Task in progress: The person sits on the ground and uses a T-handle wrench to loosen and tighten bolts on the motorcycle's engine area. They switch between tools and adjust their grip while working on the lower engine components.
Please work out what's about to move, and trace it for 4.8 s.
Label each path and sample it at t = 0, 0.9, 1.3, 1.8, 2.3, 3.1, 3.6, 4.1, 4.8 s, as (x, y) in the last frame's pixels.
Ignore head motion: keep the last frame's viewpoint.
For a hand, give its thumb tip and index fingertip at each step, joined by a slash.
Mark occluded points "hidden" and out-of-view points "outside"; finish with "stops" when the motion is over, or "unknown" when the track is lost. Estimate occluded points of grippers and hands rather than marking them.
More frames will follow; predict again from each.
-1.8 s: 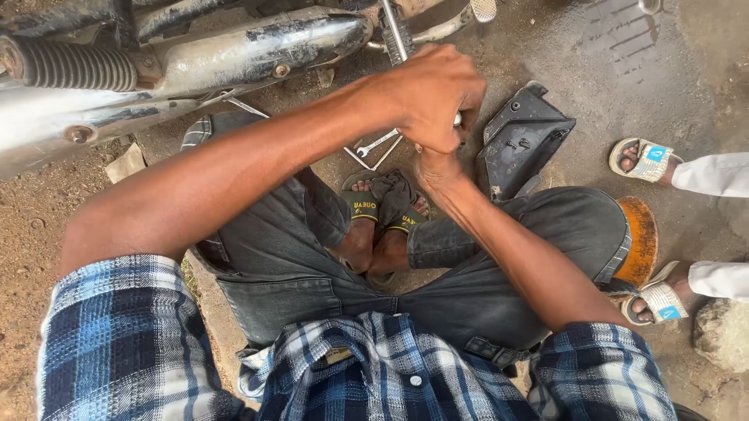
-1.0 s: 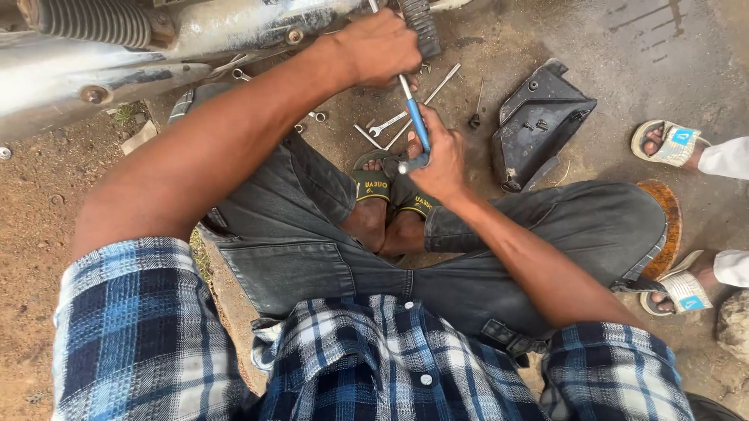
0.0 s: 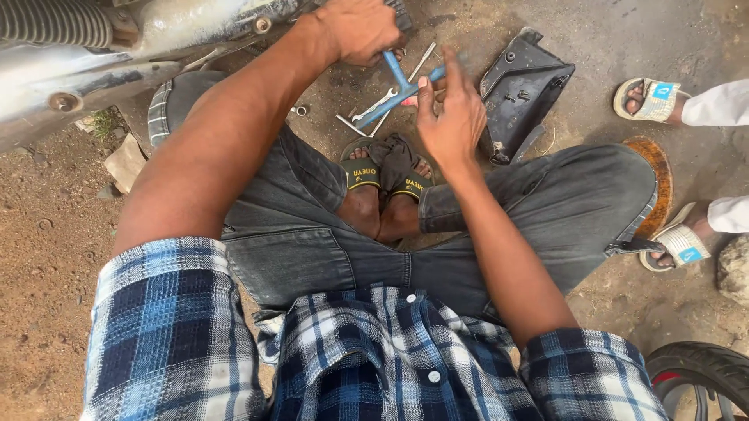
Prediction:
blue T-handle socket wrench: (390, 58) (387, 57) (337, 29) (357, 34) (352, 44) (351, 36) (345, 29) (342, 30) (348, 23)
left hand: (376, 51)/(375, 46) (378, 61)/(390, 51) (333, 36)/(348, 29) (332, 27)/(345, 29) (353, 49)/(356, 45) (337, 26)/(343, 35) (338, 28)/(338, 33) (344, 29)/(341, 30) (334, 17)/(348, 19)
right hand: (426, 79)/(458, 44) (410, 103)/(423, 58) (374, 109)/(400, 64) (398, 83)/(404, 56) (380, 63)/(372, 91) (382, 74)/(406, 54) (375, 67)/(375, 86) (360, 60)/(349, 81) (390, 68)/(395, 60)

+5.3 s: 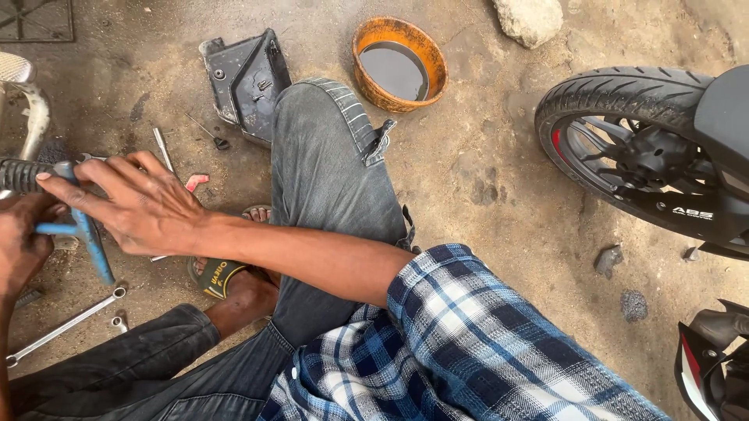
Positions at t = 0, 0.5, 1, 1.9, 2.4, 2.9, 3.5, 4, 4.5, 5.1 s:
blue T-handle socket wrench: (44, 228) (80, 231) (54, 236) (35, 234) (65, 235) (85, 211) (88, 218) (90, 211) (78, 216) (63, 217)
left hand: (44, 224)/(55, 210) (72, 229)/(78, 217) (56, 221)/(63, 213) (49, 232)/(60, 225) (75, 229)/(78, 215) (81, 221)/(83, 197) (85, 217)/(77, 211) (76, 216)/(77, 203) (67, 221)/(70, 206) (58, 214)/(53, 207)
right hand: (102, 214)/(45, 182) (95, 275)/(117, 278) (160, 245)/(125, 230) (111, 235)/(32, 211) (109, 233)/(106, 215) (159, 229)/(129, 218) (85, 255)/(86, 239) (134, 218)/(82, 184) (123, 226)/(90, 190) (88, 241)/(18, 198)

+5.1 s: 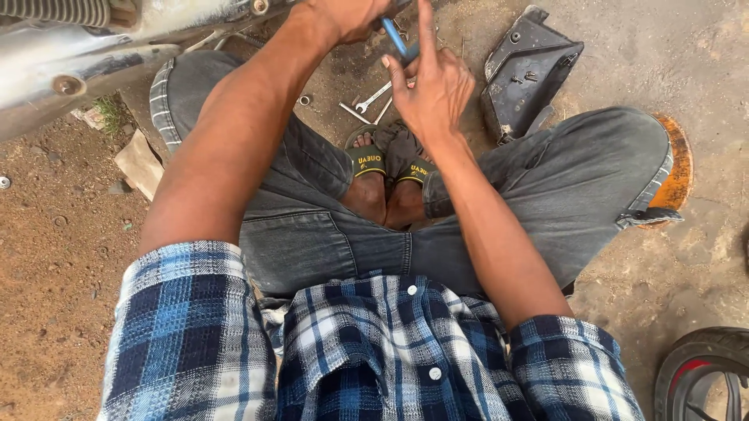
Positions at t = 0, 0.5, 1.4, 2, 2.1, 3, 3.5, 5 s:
blue T-handle socket wrench: (387, 25) (391, 26) (386, 42) (373, 23) (386, 31) (380, 53) (377, 66) (366, 25)
right hand: (395, 53)/outside (423, 32)/(404, 48) (385, 50)/(388, 40) (382, 52)/(382, 19) (380, 44)/(386, 25) (380, 49)/(382, 60) (370, 56)/(388, 38) (372, 53)/(387, 38)

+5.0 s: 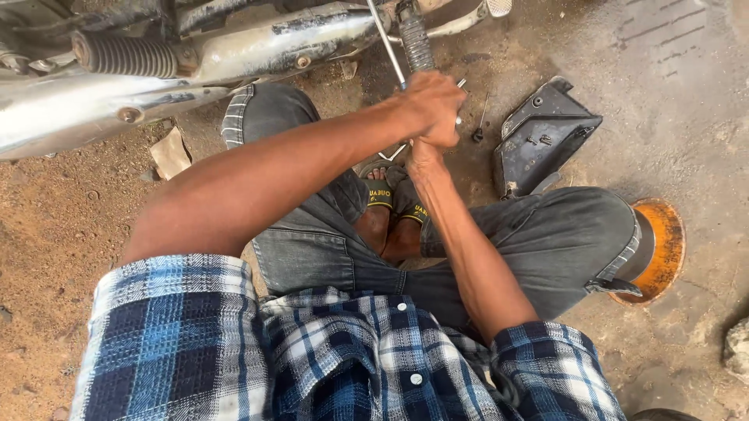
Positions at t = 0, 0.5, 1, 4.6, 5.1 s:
blue T-handle socket wrench: (404, 85) (411, 81) (398, 80) hidden (400, 137)
left hand: (447, 134)/(438, 121) (438, 144)/(445, 127) (421, 165)/(451, 128) (408, 162)/(404, 155) (414, 107)/(416, 107)
right hand: (404, 109)/(422, 96) (400, 134)/(418, 116) (388, 132)/(403, 114) unknown

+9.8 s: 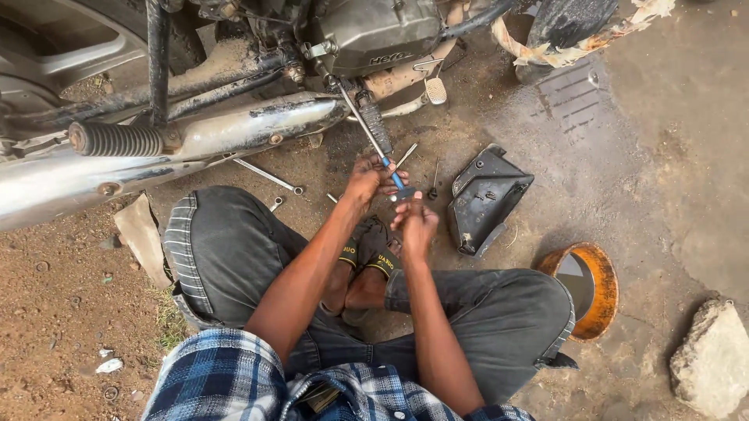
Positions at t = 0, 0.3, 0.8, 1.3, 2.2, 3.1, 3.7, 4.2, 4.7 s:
blue T-handle socket wrench: (385, 160) (383, 162) (376, 172) (375, 177) (376, 171) (376, 173) (372, 177) (367, 174) (366, 176)
left hand: (392, 165)/(393, 165) (387, 165)/(390, 163) (382, 162)/(382, 165) (381, 161)/(381, 164) (375, 147)/(378, 158) (370, 140)/(375, 150) (366, 133)/(374, 145) (356, 133)/(366, 145) (352, 132)/(363, 143)
right hand: (416, 193)/(403, 206) (399, 195)/(389, 207) (399, 197)/(387, 212) (392, 220)/(416, 187) (385, 213)/(389, 213) (390, 222)/(422, 202) (376, 226)/(391, 207) (388, 223)/(391, 208) (402, 218)/(412, 214)

